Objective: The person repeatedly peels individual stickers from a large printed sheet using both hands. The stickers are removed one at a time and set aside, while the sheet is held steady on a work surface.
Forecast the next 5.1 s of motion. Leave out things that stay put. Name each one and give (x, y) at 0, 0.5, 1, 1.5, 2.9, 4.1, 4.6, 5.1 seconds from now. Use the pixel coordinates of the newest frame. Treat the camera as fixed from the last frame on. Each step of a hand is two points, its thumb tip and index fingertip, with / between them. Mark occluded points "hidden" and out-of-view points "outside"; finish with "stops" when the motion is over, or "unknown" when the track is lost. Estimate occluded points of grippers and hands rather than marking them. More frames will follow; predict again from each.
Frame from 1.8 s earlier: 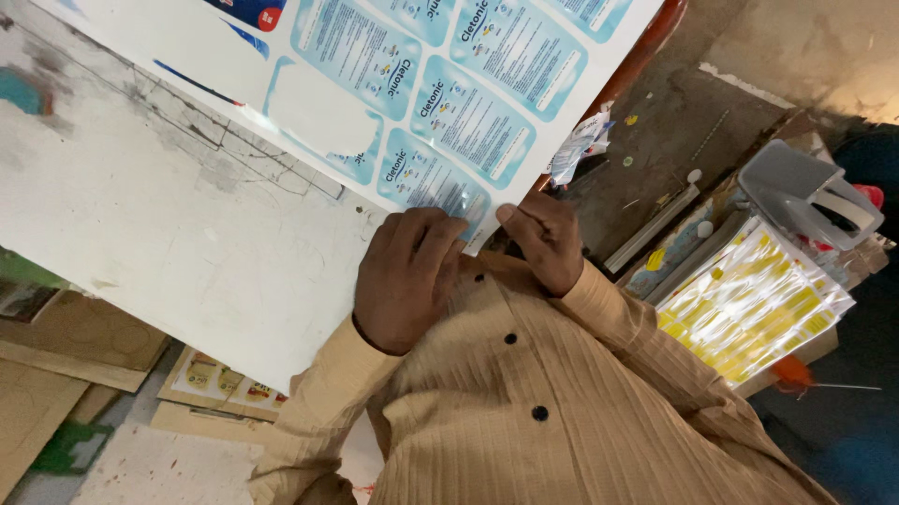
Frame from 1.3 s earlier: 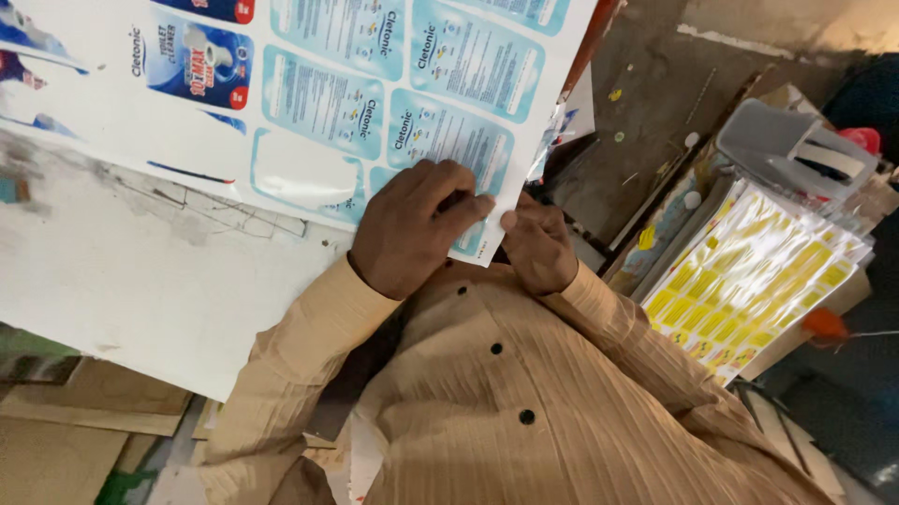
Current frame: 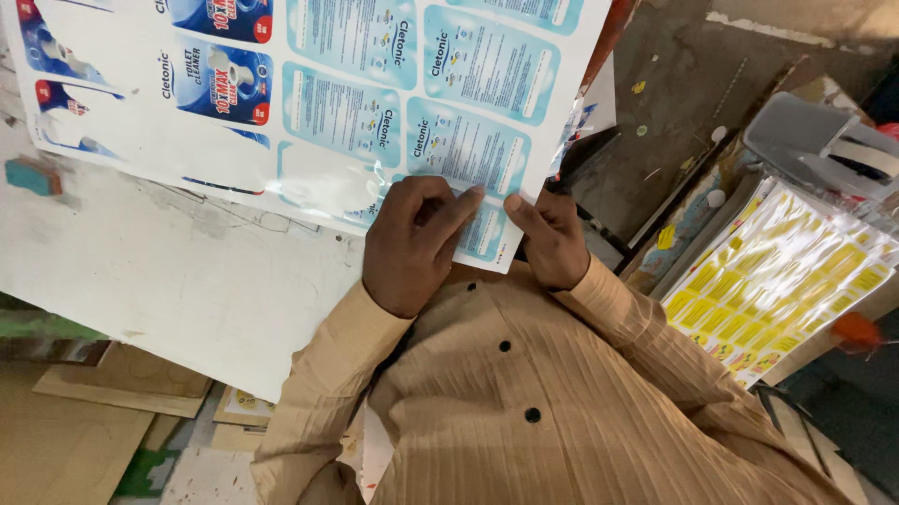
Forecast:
large printed sticker sheet: (323, 91) (314, 89) (317, 93) (316, 94) (256, 95) (299, 122) (307, 127) (296, 130)
light blue Cletonic sticker: (452, 224) (451, 218) (450, 222) (450, 224) (399, 204) (354, 230) (378, 222) (386, 214)
left hand: (462, 217)/(475, 191) (460, 210)/(474, 194) (461, 225)/(470, 211) (485, 252)/(483, 203) (384, 228)/(396, 216) (316, 245)/(281, 208) (324, 244)/(313, 213) (368, 274)/(376, 249)
right hand: (514, 201)/(489, 205) (512, 204)/(488, 209) (519, 196)/(494, 201) (518, 197)/(490, 201) (424, 222)/(405, 162) (347, 227)/(347, 208) (377, 203)/(379, 196) (378, 207)/(380, 190)

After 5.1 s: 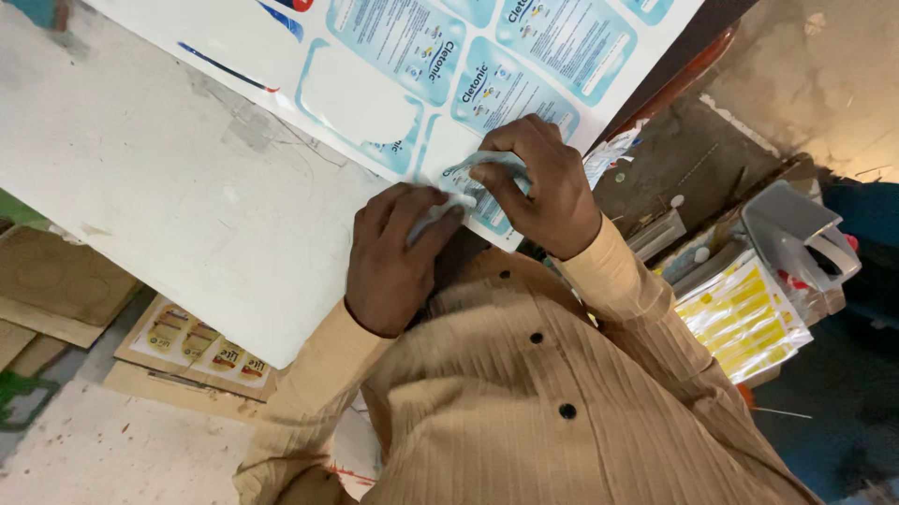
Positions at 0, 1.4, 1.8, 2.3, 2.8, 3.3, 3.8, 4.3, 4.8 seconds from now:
large printed sticker sheet: (421, 63) (426, 42) (433, 34) (432, 24) (441, 33) (429, 38) (424, 38) (421, 26) (431, 27)
light blue Cletonic sticker: (480, 180) (528, 117) (565, 86) (612, 108) (607, 117) (615, 136) (628, 117) (629, 118) (636, 122)
left hand: (434, 235)/(458, 211) (504, 216)/(501, 202) (536, 217)/(518, 172) (529, 194)/(527, 185) (523, 198)/(522, 194) (532, 204)/(532, 197) (556, 182)/(540, 182) (538, 194)/(530, 189) (532, 220)/(544, 173)
right hand: (473, 170)/(487, 154) (567, 142)/(555, 104) (596, 145)/(605, 81) (544, 153)/(633, 103) (540, 170)/(650, 113) (526, 215)/(645, 143) (533, 207)/(642, 141) stops

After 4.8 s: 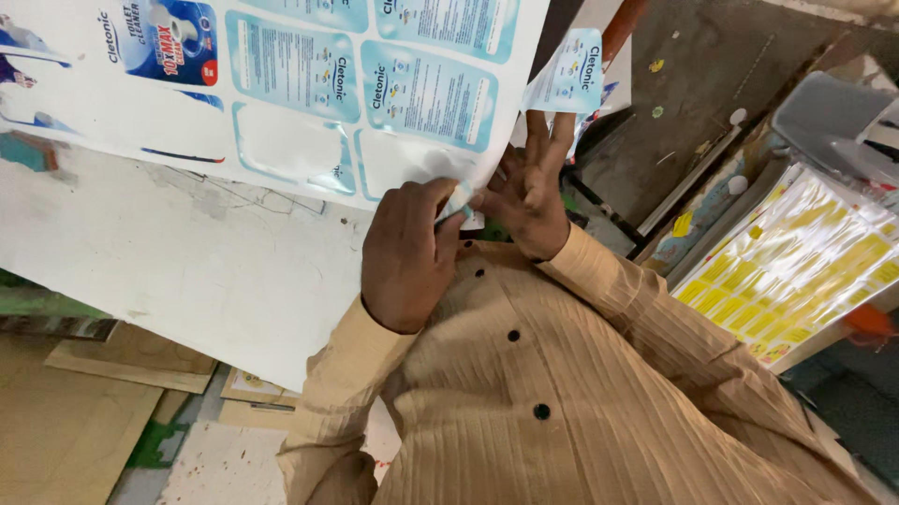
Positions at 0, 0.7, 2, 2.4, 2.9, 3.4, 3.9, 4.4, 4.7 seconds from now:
large printed sticker sheet: (292, 70) (298, 68) (296, 72) (281, 83) (286, 73) (286, 91) (292, 85) (289, 96) (285, 101)
light blue Cletonic sticker: (566, 76) (566, 79) (568, 133) stops
left hand: (460, 219)/(448, 172) (430, 215)/(382, 162) (447, 212)/(450, 197) (459, 231)/(452, 215) (459, 228)/(452, 218) (459, 237)/(441, 236) (423, 209)/(412, 209) (390, 185)/(381, 189) (414, 199)/(393, 190)
right hand: (473, 200)/(567, 97) (484, 194)/(578, 104) (496, 231)/(484, 215) (482, 230)/(462, 214) (492, 202)/(478, 195) (480, 219)/(456, 209) (492, 208)/(474, 195) (492, 200)/(518, 192) (421, 220)/(417, 179)

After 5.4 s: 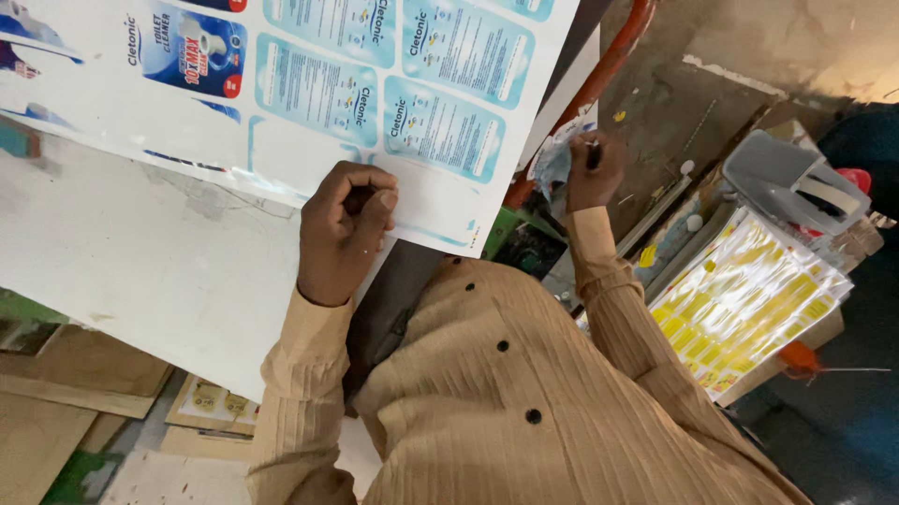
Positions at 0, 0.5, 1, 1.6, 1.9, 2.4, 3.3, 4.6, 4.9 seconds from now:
large printed sticker sheet: (312, 84) (317, 78) (321, 77) (327, 98) (323, 106) (459, 91) (447, 105) (425, 90) (422, 89)
light blue Cletonic sticker: (444, 129) (444, 129) (444, 129) (444, 129) (444, 129) (430, 196) (408, 201) (335, 168) (320, 176)
left hand: (389, 196)/(388, 186) (419, 209)/(419, 198) (460, 217)/(447, 171) (481, 253)/(459, 228) (471, 263)/(456, 230) (470, 263)/(455, 239) (424, 239)/(416, 231) (261, 155)/(269, 162) (243, 179)/(260, 181)
right hand: (575, 92)/(583, 96) (575, 110)/(585, 102) (548, 166)/(531, 160) (499, 230)/(486, 239) (510, 200)/(505, 227) (497, 256)/(482, 238) (471, 252)/(458, 262) (391, 245)/(387, 151) (389, 244)/(385, 151)

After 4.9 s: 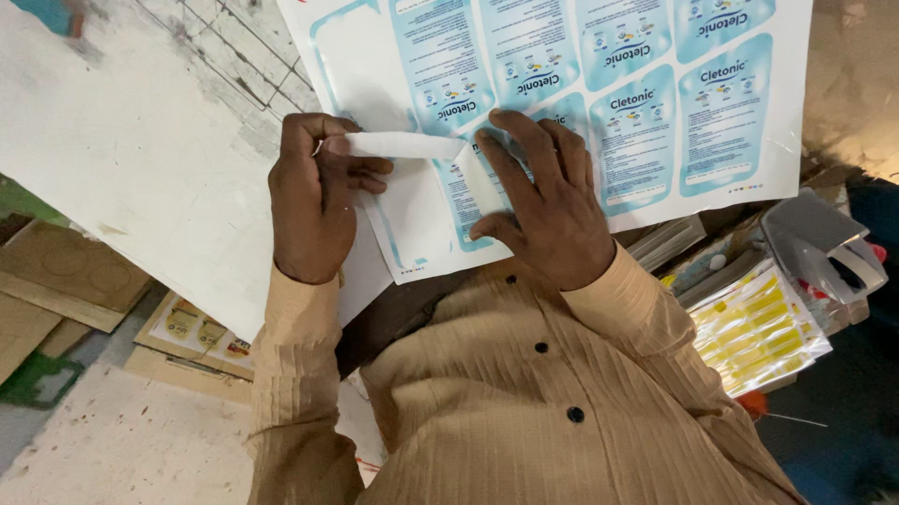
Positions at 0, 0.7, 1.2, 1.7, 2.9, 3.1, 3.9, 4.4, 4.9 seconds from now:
large printed sticker sheet: (548, 84) (544, 91) (545, 100) (542, 102) (550, 103) (548, 102) (541, 86) (532, 87) (521, 94)
light blue Cletonic sticker: (405, 146) (492, 243) (520, 192) (548, 212) (541, 222) (552, 213) hidden hidden hidden
light blue Cletonic sticker: (553, 140) (553, 140) (553, 140) (553, 140) (553, 140) (553, 140) (553, 140) (554, 173) (543, 182)
left hand: (332, 133)/(345, 137) (510, 312)/(506, 292) (441, 230)/(456, 205) (440, 237)/(464, 214) (461, 229)/(472, 205) (455, 229)/(474, 191) (479, 239)/(486, 204) (544, 243)/(559, 215) (559, 257)/(557, 236)
right hand: (462, 234)/(487, 138) (480, 236)/(465, 213) (505, 208)/(498, 195) (533, 211)/(521, 204) (526, 208)/(523, 204) (543, 205)/(536, 201) (611, 142)/(651, 97) (592, 243)/(565, 227) (563, 249)/(548, 233)

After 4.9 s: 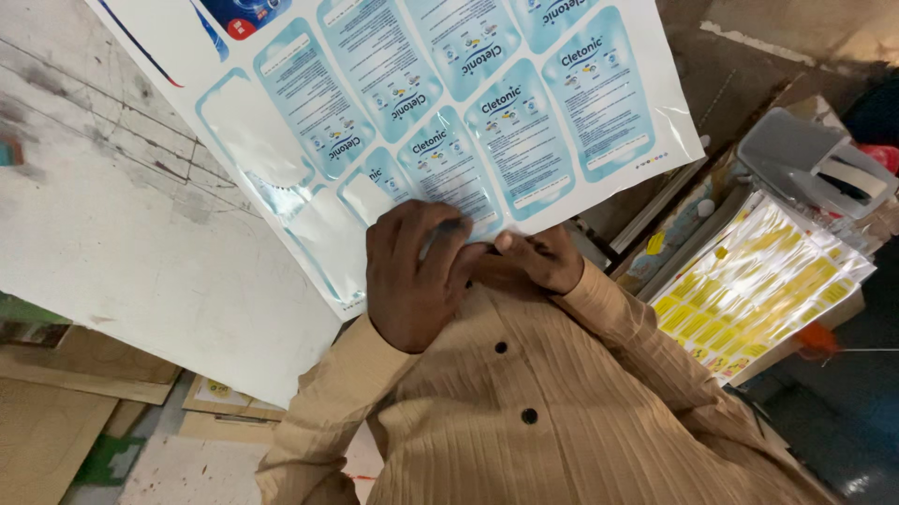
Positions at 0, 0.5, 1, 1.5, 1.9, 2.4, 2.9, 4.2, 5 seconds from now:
large printed sticker sheet: (400, 95) (397, 96) (394, 98) (396, 104) (393, 100) (370, 79) (353, 72) (342, 52) (360, 51)
light blue Cletonic sticker: (451, 174) (448, 174) (441, 174) (445, 173) (444, 174) (418, 155) (397, 153) (405, 155) (432, 161)
left hand: (479, 245)/(464, 225) (468, 249)/(457, 230) (460, 245)/(452, 228) (457, 260)/(456, 238) (448, 226)/(444, 219) (400, 187)/(378, 158) (399, 229)/(390, 194) (375, 137)/(372, 122) (408, 126)/(389, 129)
right hand: (500, 234)/(485, 221) (497, 235)/(479, 216) (494, 232)/(468, 220) (488, 237)/(469, 227) (489, 237)/(471, 233) (453, 287)/(455, 254) (405, 179)/(406, 163) (458, 181)/(468, 173) (486, 135)/(470, 118)

